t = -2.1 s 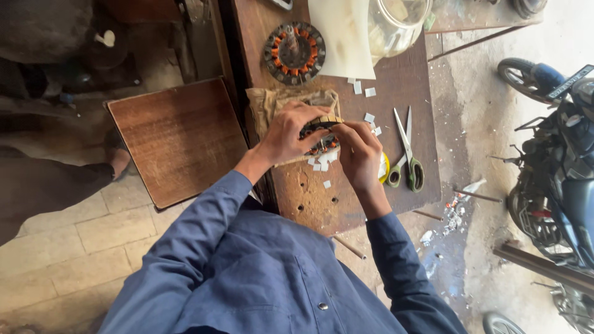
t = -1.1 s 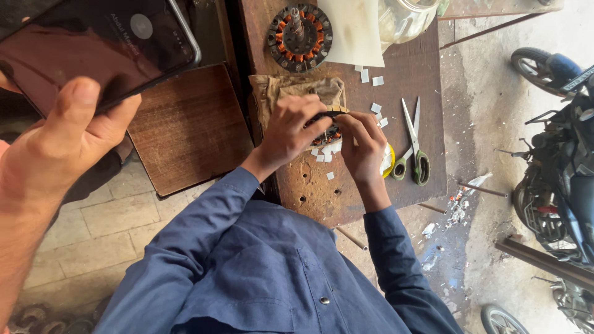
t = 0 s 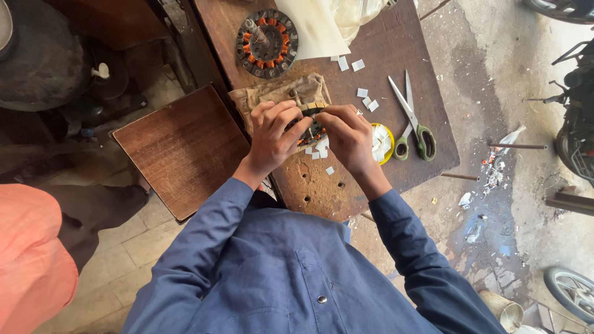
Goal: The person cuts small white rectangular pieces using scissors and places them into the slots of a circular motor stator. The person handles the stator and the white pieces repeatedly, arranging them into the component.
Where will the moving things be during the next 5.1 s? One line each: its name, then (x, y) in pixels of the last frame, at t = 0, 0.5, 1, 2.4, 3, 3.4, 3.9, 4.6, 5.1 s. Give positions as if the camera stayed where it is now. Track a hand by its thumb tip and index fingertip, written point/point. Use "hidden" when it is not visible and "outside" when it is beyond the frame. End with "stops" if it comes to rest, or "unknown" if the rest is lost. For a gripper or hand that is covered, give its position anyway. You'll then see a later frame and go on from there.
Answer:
circular motor stator with copper coils and shaft: (311, 123) (309, 124) (304, 133) (299, 131) (302, 130) (303, 131) (300, 130) (301, 128) (311, 156)
left hand: (305, 126)/(310, 118) (305, 127)/(310, 120) (315, 130)/(311, 104) (308, 131)/(301, 110) (308, 132)/(302, 106) (309, 133)/(305, 103) (306, 129)/(305, 109) (308, 128)/(306, 109) (313, 169)/(312, 143)
right hand: (323, 122)/(319, 116) (324, 120)/(318, 116) (320, 126)/(310, 120) (304, 124)/(304, 105) (307, 123)/(307, 104) (310, 120)/(309, 105) (315, 122)/(308, 105) (312, 120)/(308, 106) (319, 164)/(333, 144)

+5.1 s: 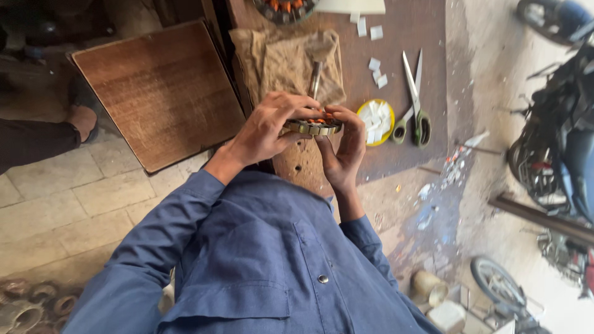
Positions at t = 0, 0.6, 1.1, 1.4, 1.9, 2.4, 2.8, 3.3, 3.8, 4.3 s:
circular motor stator with copper coils and shaft: (312, 125) (315, 128) (321, 88) (321, 87) stops
small white rectangular piece: (321, 147) (321, 147) (321, 147) (324, 141) (320, 191) (330, 175) (341, 157) (339, 153) stops
left hand: (309, 139)/(317, 111) (309, 138)/(319, 128) (322, 85)/(318, 66) (322, 82)/(319, 63) (318, 80)/(310, 43) (263, 160)/(275, 98) (340, 159)/(338, 155) (344, 155)/(347, 149) stops
right hand: (317, 135)/(337, 116) (315, 140)/(329, 124) (340, 141)/(340, 128) (330, 151)/(329, 143) (327, 205)/(327, 191) (351, 180)/(352, 177) (353, 164)/(360, 158) (346, 159)/(357, 154) (349, 157)/(373, 163) (347, 159)/(367, 164)

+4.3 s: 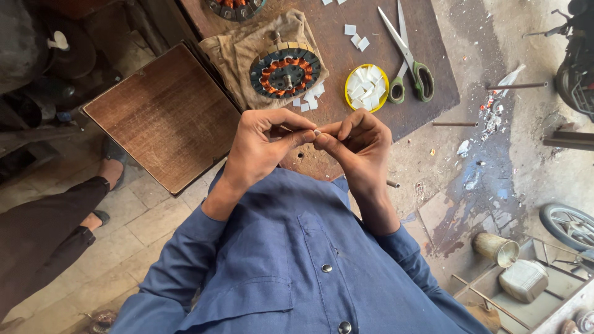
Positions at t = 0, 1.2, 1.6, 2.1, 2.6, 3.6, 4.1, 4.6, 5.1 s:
small white rectangular piece: (316, 133) (314, 70) hidden hidden hidden hidden hidden (307, 61) (305, 64)
left hand: (312, 135)/(314, 126) (307, 77)/(299, 56) (307, 76)/(306, 59) (306, 74)/(299, 52) (309, 73)/(302, 50) (287, 64)/(280, 56) (291, 66)/(285, 56) (312, 71)/(303, 42) (310, 68)/(301, 58)
right hand: (322, 137)/(344, 136) (329, 76)/(326, 69) (317, 75)/(315, 68) (315, 60)/(314, 56) (311, 66)/(308, 63) (306, 65)/(305, 57) (307, 65)/(306, 58) stops

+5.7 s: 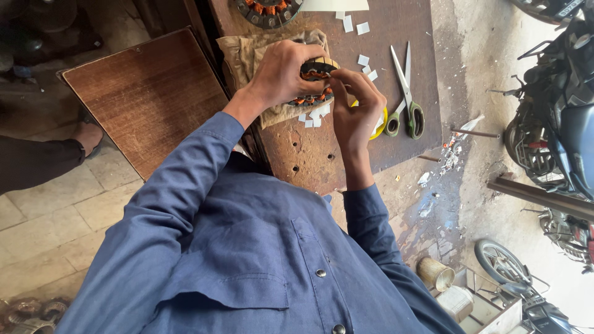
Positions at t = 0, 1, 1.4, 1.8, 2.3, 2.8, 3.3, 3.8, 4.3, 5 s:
left hand: (333, 82)/(325, 68) (323, 82)/(315, 57) (323, 85)/(319, 59) (323, 85)/(319, 59) (322, 84)/(319, 59) (322, 85)/(320, 58) (320, 84)/(315, 57) (315, 78)/(323, 45) (316, 77)/(323, 66) (318, 78)/(318, 62)
right hand: (334, 78)/(333, 71) (327, 77)/(326, 71) (329, 77)/(328, 72) (329, 77)/(329, 72) (328, 80)/(325, 73) (325, 83)/(325, 74) (326, 79)/(323, 78) (322, 83)/(327, 72) (328, 80)/(328, 77) (329, 87)/(339, 54)

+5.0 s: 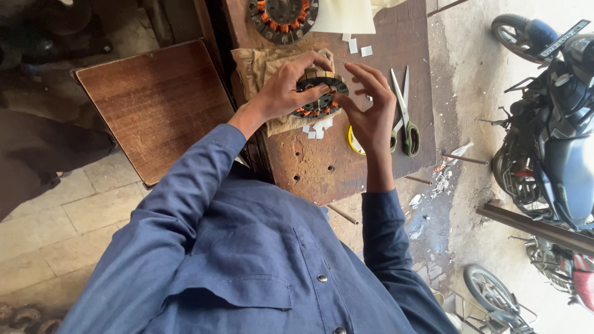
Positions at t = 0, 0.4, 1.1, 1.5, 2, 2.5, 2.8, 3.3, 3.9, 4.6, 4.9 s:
left hand: (325, 90)/(325, 75) (325, 94)/(325, 80) (326, 96)/(331, 78) (327, 101)/(333, 80) (326, 97)/(331, 79) (326, 97)/(331, 81) (326, 101)/(331, 82) (323, 94)/(327, 78) (324, 90)/(325, 75) (332, 84)/(334, 69) (325, 109)/(329, 95)
right hand: (335, 99)/(347, 69) (333, 95)/(339, 74) (332, 95)/(338, 75) (335, 94)/(342, 78) (335, 93)/(340, 78) (333, 92)/(340, 77) (335, 93)/(342, 79) (342, 86)/(339, 72) (334, 91)/(343, 77) (341, 86)/(352, 58) (331, 114)/(340, 95)

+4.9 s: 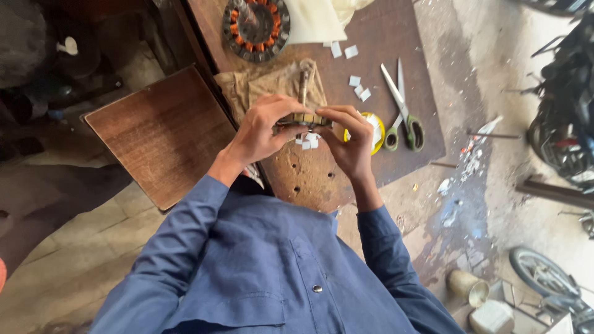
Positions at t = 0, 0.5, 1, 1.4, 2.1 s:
circular motor stator with copper coils and shaft: (303, 120) (307, 133) (306, 129) (307, 118) (307, 118)
left hand: (307, 126)/(308, 112) (297, 145)/(307, 133) (302, 139)/(307, 126) (306, 127)/(309, 109) (307, 124)/(311, 109)
right hand: (316, 129)/(320, 110) (316, 146)/(323, 130) (310, 141)/(320, 122) (312, 128)/(318, 112) (311, 125)/(317, 112)

